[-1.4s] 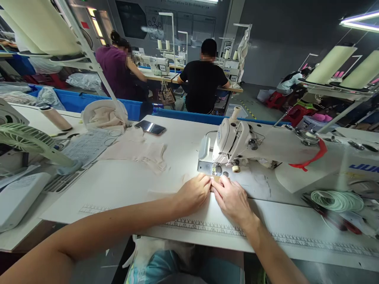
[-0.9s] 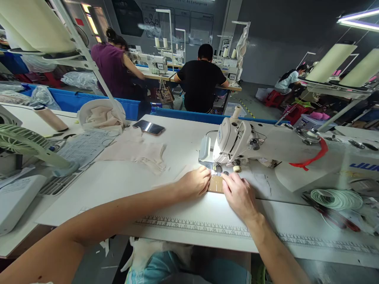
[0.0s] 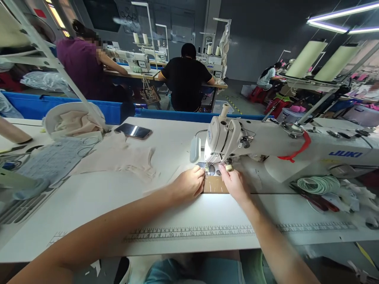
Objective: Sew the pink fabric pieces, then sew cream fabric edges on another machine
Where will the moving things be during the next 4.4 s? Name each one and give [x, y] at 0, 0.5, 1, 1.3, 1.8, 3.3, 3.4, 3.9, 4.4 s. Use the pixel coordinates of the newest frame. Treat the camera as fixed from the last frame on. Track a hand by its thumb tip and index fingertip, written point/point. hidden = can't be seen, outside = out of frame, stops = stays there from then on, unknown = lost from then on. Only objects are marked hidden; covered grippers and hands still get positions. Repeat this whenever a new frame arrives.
pale pink fabric piece: [161, 188] [163, 184] [164, 201] [147, 210] [136, 189] stops
pale pink fabric piece: hidden hidden hidden hidden [144, 173] [178, 196] [179, 196] [179, 197] [169, 180]
left hand: [204, 181]/[202, 182] [201, 174]/[201, 175] [188, 177]/[183, 184] [165, 180]/[162, 188] [148, 166]/[142, 171] [199, 179]/[199, 180] [200, 179]/[199, 181] [201, 179]/[199, 181] [199, 177]/[199, 178]
right hand: [221, 165]/[219, 176] [221, 169]/[219, 175] [194, 182]/[200, 181] [198, 182]/[196, 182] [206, 181]/[206, 184] [211, 196]/[200, 186] [213, 195]/[203, 189] [217, 188]/[207, 180] [213, 189]/[205, 183]

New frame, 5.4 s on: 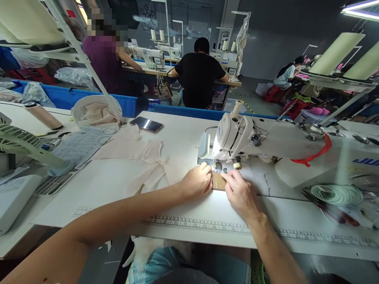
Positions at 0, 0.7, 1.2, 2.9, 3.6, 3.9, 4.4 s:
pale pink fabric piece: [176, 172] [176, 173] [176, 172] [158, 246] hidden hidden hidden
left hand: [212, 179]/[208, 180] [211, 178]/[208, 181] [211, 176]/[208, 178] [145, 243]/[143, 241] [240, 197]/[249, 197] [249, 175]/[247, 170] [246, 175]/[243, 181]
right hand: [230, 181]/[220, 175] [228, 162]/[229, 175] [228, 163]/[230, 178] [205, 266]/[198, 264] [253, 176]/[251, 179] [259, 177]/[255, 179] [256, 179]/[255, 180]

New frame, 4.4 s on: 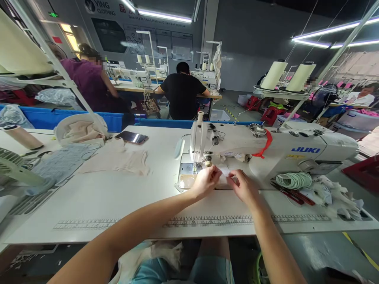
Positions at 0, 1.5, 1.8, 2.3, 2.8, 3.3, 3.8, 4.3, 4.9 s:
pale pink fabric piece: hidden [141, 170] [140, 172] [138, 173] [138, 173] [151, 178] [162, 192] [161, 196] [156, 186]
left hand: [221, 173]/[219, 178] [141, 163]/[142, 164] [144, 163]/[147, 163] [142, 163]/[142, 168] [141, 165]/[139, 168] [153, 170]/[155, 169] [186, 176]/[185, 179] [186, 176]/[185, 179] [186, 178]/[187, 182]
right hand: [231, 176]/[230, 177] [230, 176]/[224, 173] [209, 182]/[203, 180] [204, 186]/[199, 183] [200, 184]/[195, 185] [193, 184]/[189, 179] [193, 186]/[191, 185] [197, 184]/[195, 184] [193, 184]/[192, 184]

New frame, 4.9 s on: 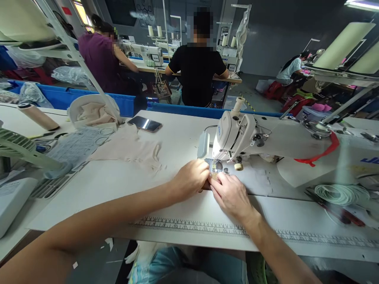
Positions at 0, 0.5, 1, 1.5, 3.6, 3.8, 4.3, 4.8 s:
pale pink fabric piece: [172, 181] [168, 181] [171, 177] [172, 177] [145, 176] stops
pale pink fabric piece: hidden hidden hidden hidden [155, 161] [158, 162] [152, 185] [182, 191]
left hand: [206, 176]/[205, 179] [207, 185]/[207, 183] [211, 179]/[208, 180] [211, 180]/[209, 180] [149, 162]/[156, 162] [154, 157]/[155, 160] [155, 169]/[155, 174] [199, 173]/[197, 178]
right hand: [213, 184]/[211, 183] [220, 179]/[215, 174] [228, 175]/[223, 172] [230, 162]/[231, 175] [214, 191]/[210, 193] [211, 216]/[207, 201] [208, 193]/[207, 182] [208, 186]/[209, 180]

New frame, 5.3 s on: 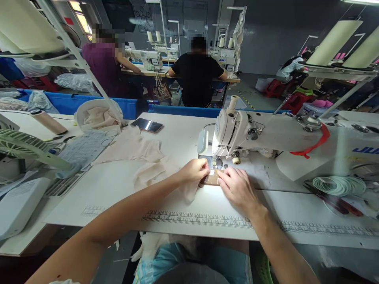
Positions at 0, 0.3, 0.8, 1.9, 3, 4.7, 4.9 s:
pale pink fabric piece: [189, 189] [190, 189] [189, 192] [177, 166] [177, 163] hidden [160, 245]
right hand: [220, 178]/[216, 173] [222, 176]/[217, 174] [217, 179]/[212, 175] [227, 172]/[220, 167] [229, 158]/[232, 172] [201, 248]/[200, 254] [232, 239]/[225, 241]

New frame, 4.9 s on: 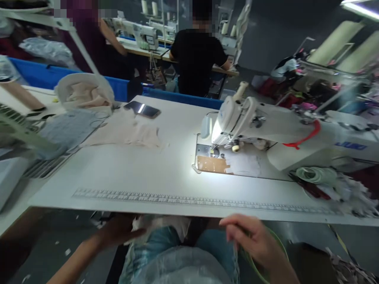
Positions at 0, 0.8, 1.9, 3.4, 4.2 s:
pale pink fabric piece: hidden hidden [155, 146] [170, 175] [168, 164]
left hand: [148, 236]/[158, 222] [242, 162]/[241, 163] [155, 141]/[157, 142] [204, 158]/[203, 159] [205, 167]/[205, 169]
right hand: [227, 218]/[220, 220] [249, 166]/[247, 164] [254, 162]/[250, 161] [217, 165]/[213, 164] [211, 166]/[209, 165]

